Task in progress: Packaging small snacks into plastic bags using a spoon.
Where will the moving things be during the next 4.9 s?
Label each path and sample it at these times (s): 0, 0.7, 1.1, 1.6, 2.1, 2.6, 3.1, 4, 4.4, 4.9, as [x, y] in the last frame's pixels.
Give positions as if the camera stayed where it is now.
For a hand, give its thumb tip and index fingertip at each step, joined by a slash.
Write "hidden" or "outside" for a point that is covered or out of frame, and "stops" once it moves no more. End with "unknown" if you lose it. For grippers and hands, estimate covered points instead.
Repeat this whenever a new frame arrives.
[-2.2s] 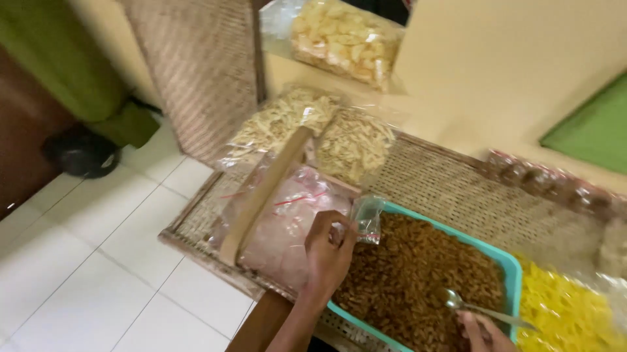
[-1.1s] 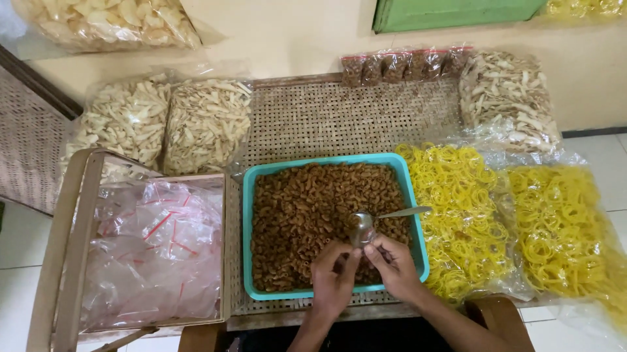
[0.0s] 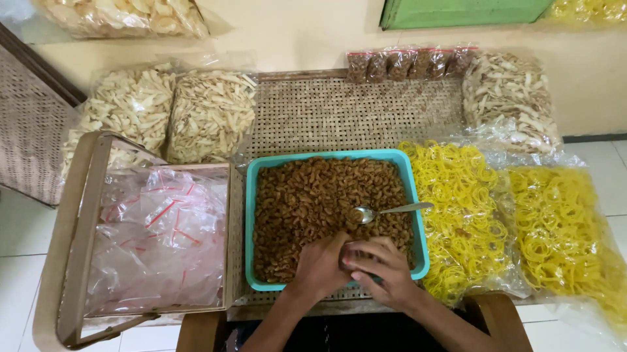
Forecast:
small clear zip bag: [349, 257] [326, 252] [328, 252] [327, 252] [327, 251] [334, 249] [330, 252] [334, 248] [304, 247] [321, 251]
metal spoon: [390, 210] [380, 212] [388, 209] [383, 210] [386, 211] [394, 222] [389, 211] [379, 243] [372, 244] [400, 208]
left hand: [353, 254]/[345, 253] [342, 254]/[334, 240] [349, 261]/[325, 234] [345, 256]/[333, 246] [346, 256]/[333, 248] [353, 256]/[338, 237] [349, 257]/[338, 242] [353, 253]/[337, 237] [304, 234]/[310, 232] [339, 252]/[328, 241]
right hand: [354, 273]/[345, 261] [401, 210]/[394, 210] [413, 202]/[399, 208] [405, 205]/[392, 211] [409, 206]/[397, 211] [427, 224]/[414, 229] [411, 210]/[399, 212] [408, 252]/[399, 250] [399, 242]/[388, 248] [426, 209]/[415, 212]

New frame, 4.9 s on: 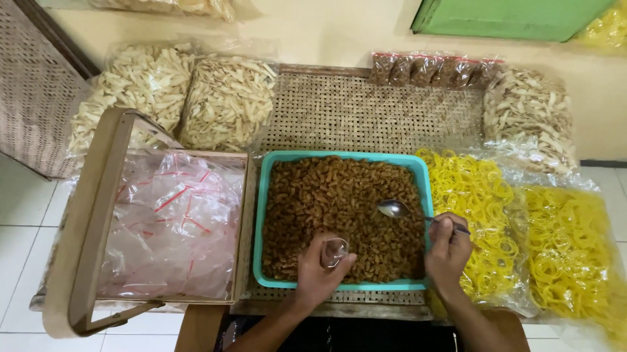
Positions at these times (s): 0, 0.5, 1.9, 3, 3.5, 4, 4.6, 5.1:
metal spoon: [421, 217] [415, 218] [415, 216] [407, 221] [417, 219] [419, 227] [416, 218] [406, 250]
right hand: [447, 220]/[434, 221] [443, 214]/[430, 219] [444, 212]/[429, 218] [426, 220]/[414, 222] [447, 217]/[433, 223] [443, 236]/[431, 235] [445, 214]/[431, 220] [434, 259]/[423, 256]

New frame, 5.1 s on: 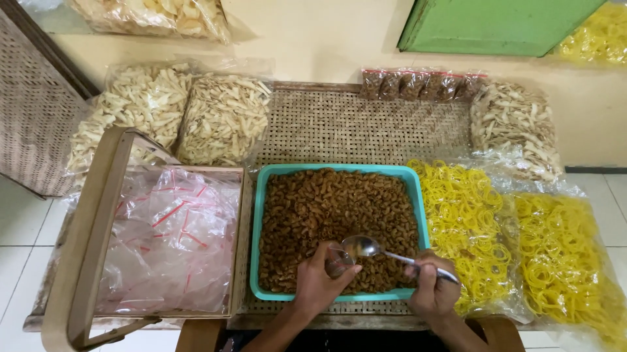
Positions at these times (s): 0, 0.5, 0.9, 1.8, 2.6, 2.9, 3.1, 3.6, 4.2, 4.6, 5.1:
metal spoon: [400, 258] [398, 232] [408, 228] [398, 233] [406, 229] [409, 230] [410, 230] [409, 228] [408, 226] [408, 235] [408, 227]
left hand: [357, 270]/[342, 247] [354, 266]/[340, 247] [354, 265]/[341, 248] [355, 266]/[343, 249] [354, 266]/[343, 248] [355, 265]/[343, 247] [356, 267]/[343, 246] [356, 269]/[342, 257] [353, 268]/[338, 260] [355, 267]/[341, 250] [355, 269]/[336, 246]
right hand: [427, 266]/[416, 264] [415, 229]/[404, 232] [435, 225]/[422, 230] [414, 229]/[403, 232] [432, 224]/[420, 231] [436, 224]/[424, 230] [441, 227]/[427, 233] [426, 232]/[416, 227] [435, 221]/[423, 228] [436, 235]/[424, 241] [429, 225]/[417, 225]

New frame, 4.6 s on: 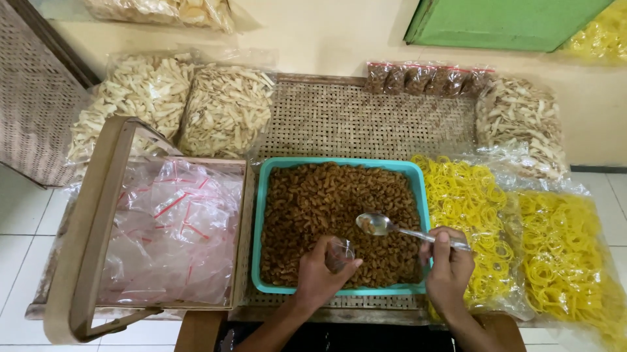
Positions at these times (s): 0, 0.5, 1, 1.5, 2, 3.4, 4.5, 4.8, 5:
right hand: [441, 234]/[428, 238] [433, 223]/[421, 222] [415, 226]/[404, 227] [433, 223]/[419, 225] [440, 233]/[425, 234] [432, 223]/[419, 226] [428, 216]/[416, 225] [433, 218]/[420, 224] [434, 215]/[416, 226]

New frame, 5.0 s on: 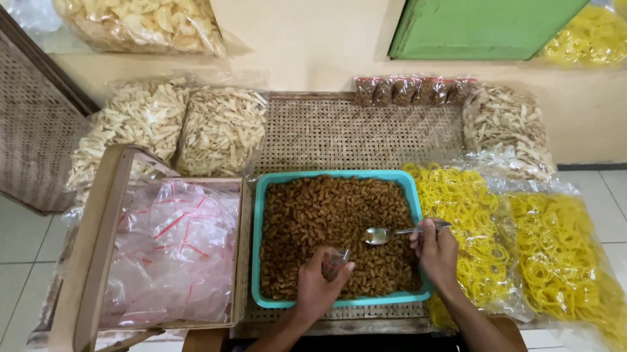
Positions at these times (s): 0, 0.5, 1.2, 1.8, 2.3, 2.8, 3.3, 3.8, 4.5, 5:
metal spoon: [405, 232] [405, 233] [396, 232] [403, 232] [403, 235] [407, 235] [410, 228] [405, 232] [392, 263] [394, 234]
right hand: [427, 220]/[412, 231] [434, 226]/[420, 230] [413, 231]/[405, 233] [427, 227]/[417, 231] [424, 226]/[412, 236] [432, 231]/[421, 237] [432, 229]/[421, 231] [430, 225]/[419, 231] [420, 274]/[410, 268] [411, 230]/[399, 233]

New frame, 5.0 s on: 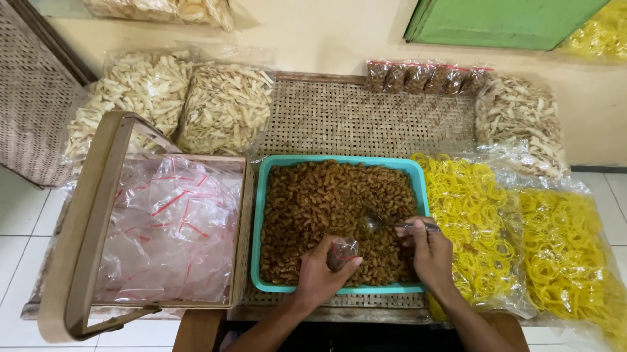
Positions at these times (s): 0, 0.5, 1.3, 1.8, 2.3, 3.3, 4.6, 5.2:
metal spoon: [398, 225] [407, 223] [405, 222] [400, 226] [407, 227] [400, 226] [398, 225] [399, 245]
left hand: [358, 260]/[347, 245] [358, 260]/[346, 249] [357, 262]/[344, 239] [354, 260]/[338, 243] [356, 257]/[341, 251] [355, 257]/[340, 255] [355, 261]/[338, 234] [358, 260]/[342, 245]
right hand: [416, 222]/[403, 224] [435, 218]/[420, 220] [427, 224]/[415, 222] [424, 222]/[411, 225] [434, 226]/[421, 227] [426, 223]/[414, 224] [423, 222]/[410, 224] [424, 250]/[407, 257]

